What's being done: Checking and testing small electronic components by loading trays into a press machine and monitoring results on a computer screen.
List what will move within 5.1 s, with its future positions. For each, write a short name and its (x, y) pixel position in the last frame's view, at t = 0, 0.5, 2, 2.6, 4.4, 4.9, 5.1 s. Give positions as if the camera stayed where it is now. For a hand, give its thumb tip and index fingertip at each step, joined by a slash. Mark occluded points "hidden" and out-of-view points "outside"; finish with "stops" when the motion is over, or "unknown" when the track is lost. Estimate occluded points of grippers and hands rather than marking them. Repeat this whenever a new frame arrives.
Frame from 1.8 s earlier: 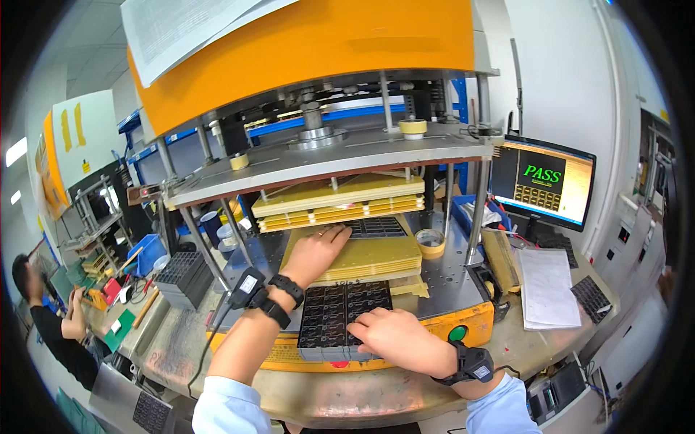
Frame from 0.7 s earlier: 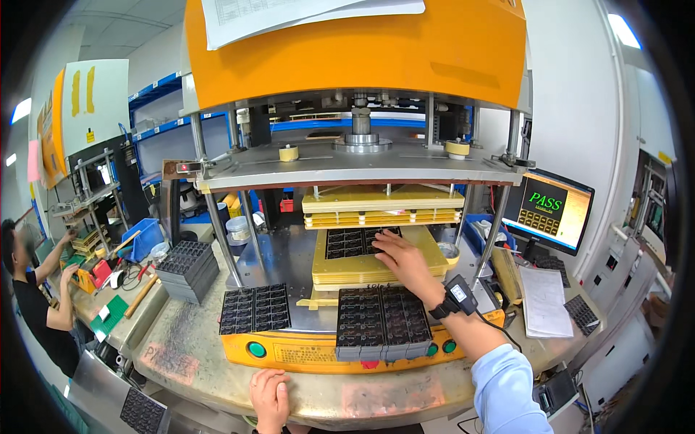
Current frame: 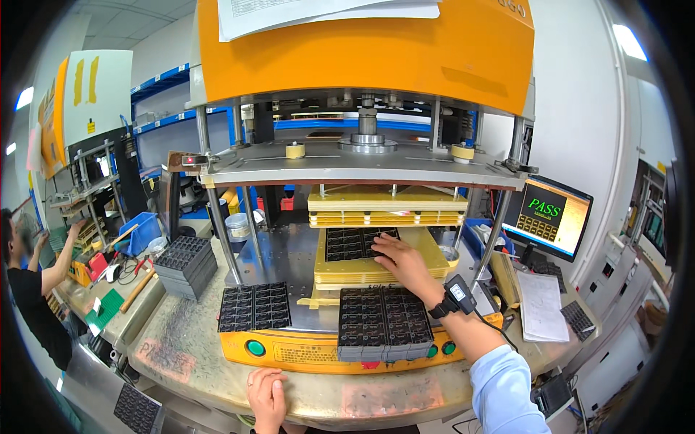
black component tray: (362, 243) (362, 245) (367, 248) (367, 248) (367, 248) (362, 237) (388, 241)
left hand: (279, 381)/(284, 379) (278, 380)/(283, 378) (262, 371)/(249, 360) (277, 378)/(264, 367) (260, 379)/(253, 367) (265, 378)/(261, 366) (265, 379)/(261, 367)
right hand: (377, 259)/(374, 246) (382, 259)/(376, 251) (347, 364)/(358, 352) (363, 370)/(376, 355) (379, 291)/(382, 280) (385, 250)/(384, 243) (409, 256)/(408, 248)

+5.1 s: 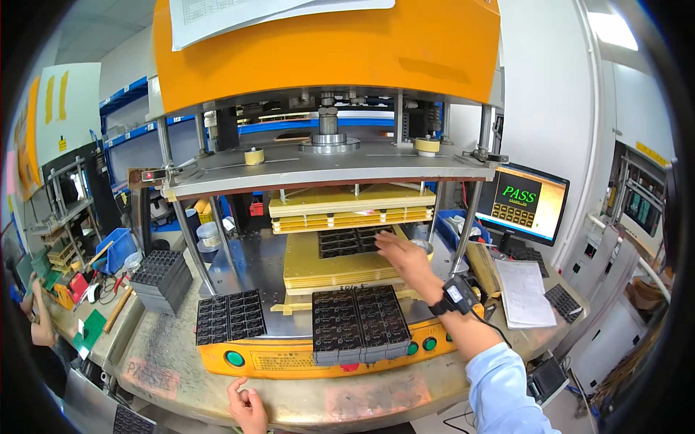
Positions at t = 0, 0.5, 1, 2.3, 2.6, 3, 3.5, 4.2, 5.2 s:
black component tray: (356, 241) (369, 243) (367, 243) hidden hidden hidden (377, 251) (364, 234) (229, 317)
black component tray: (359, 318) (359, 318) (359, 318) (359, 318) (359, 318) (359, 318) (359, 318) (359, 318) (339, 243)
left hand: (249, 389)/(243, 377) (249, 389)/(244, 377) (249, 390)/(244, 378) (252, 386)/(241, 378) (247, 384)/(241, 382) (244, 383)/(240, 383) (270, 364)/(264, 359) (332, 255)/(335, 238) (282, 394)/(282, 387)
right hand: (380, 253)/(378, 245) (393, 257)/(392, 250) (390, 255)/(388, 248) (344, 362)/(352, 346) (340, 365)/(348, 347) (340, 366)/(346, 347) (353, 356)/(355, 339) (373, 347)/(372, 340) (362, 261)/(358, 250)

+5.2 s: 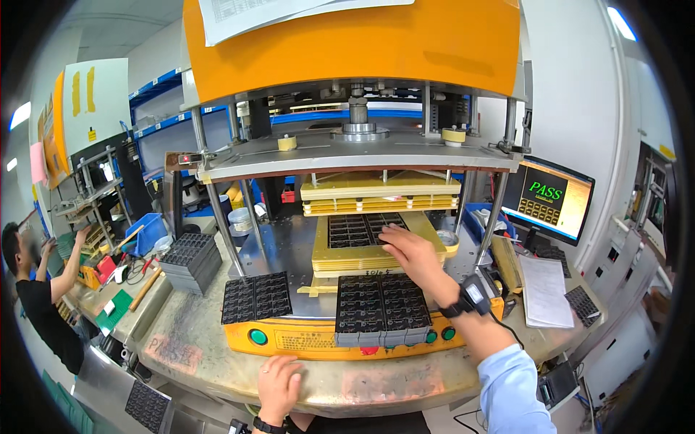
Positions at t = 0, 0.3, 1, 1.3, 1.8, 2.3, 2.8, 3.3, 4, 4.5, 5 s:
left hand: (300, 376)/(301, 368) (287, 372)/(291, 369) (287, 370)/(290, 369) (285, 371)/(289, 370) (285, 371)/(280, 364) (274, 365)/(268, 358) (263, 363)/(255, 361) (264, 364)/(254, 361) (262, 362)/(253, 354) (263, 367)/(258, 359) (263, 366)/(260, 359)
right hand: (387, 248)/(384, 238) (372, 244)/(371, 233) (374, 245)/(371, 235) (375, 247)/(370, 239) (368, 291)/(367, 276) (362, 349)/(362, 330) (353, 347)/(362, 335) (353, 347)/(362, 335) (368, 322)/(372, 311) (378, 245)/(375, 238) (402, 238)/(399, 229)

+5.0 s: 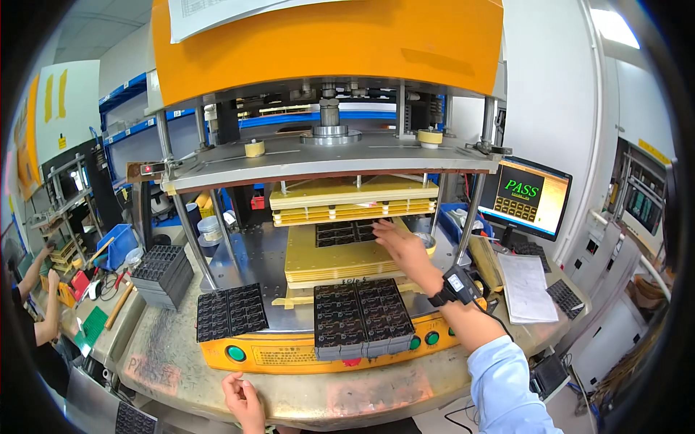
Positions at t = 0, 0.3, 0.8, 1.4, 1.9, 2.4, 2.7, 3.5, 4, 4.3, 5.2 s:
black component tray: (352, 232) (369, 235) stops
right hand: (379, 243)/(376, 234) (394, 249)/(392, 241) (395, 249)/(392, 240) (395, 248)/(392, 239) (395, 248)/(394, 240) (394, 246)/(393, 241) (386, 266)/(387, 258) (352, 351)/(357, 336) (346, 352)/(357, 342) (345, 353)/(355, 342) (375, 275)/(384, 227)

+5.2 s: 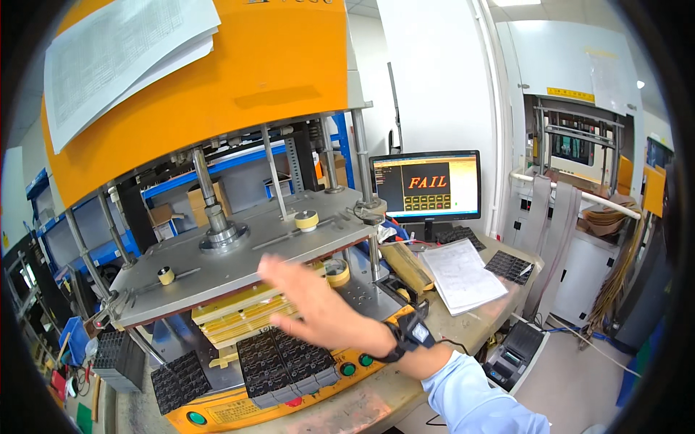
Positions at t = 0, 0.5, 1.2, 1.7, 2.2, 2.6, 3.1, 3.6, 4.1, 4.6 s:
right hand: (274, 321)/(264, 276) (287, 396)/(283, 381) (278, 401)/(279, 385) (278, 402)/(277, 386) (278, 402)/(277, 386) (266, 352)/(261, 330) (324, 403)/(321, 395) (279, 335)/(271, 299) (236, 299)/(247, 275) (238, 297)/(249, 271)

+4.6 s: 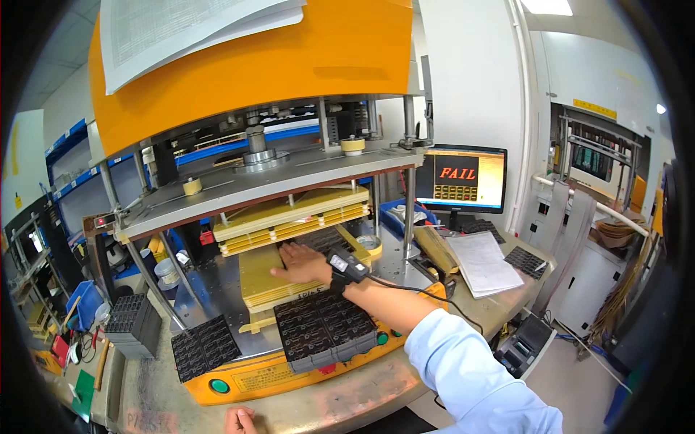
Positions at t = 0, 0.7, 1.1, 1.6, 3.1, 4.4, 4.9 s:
left hand: (242, 409)/(250, 413) (235, 409)/(245, 413) (245, 404)/(232, 399) (240, 406)/(230, 403) (244, 405)/(232, 404) (235, 408)/(228, 408) (240, 401)/(234, 399)
right hand: (271, 266)/(281, 242) (263, 289)/(268, 260) (310, 381)/(302, 355) (304, 387)/(291, 358) (312, 386)/(298, 357) (306, 384)/(298, 363) (316, 387)/(299, 358)

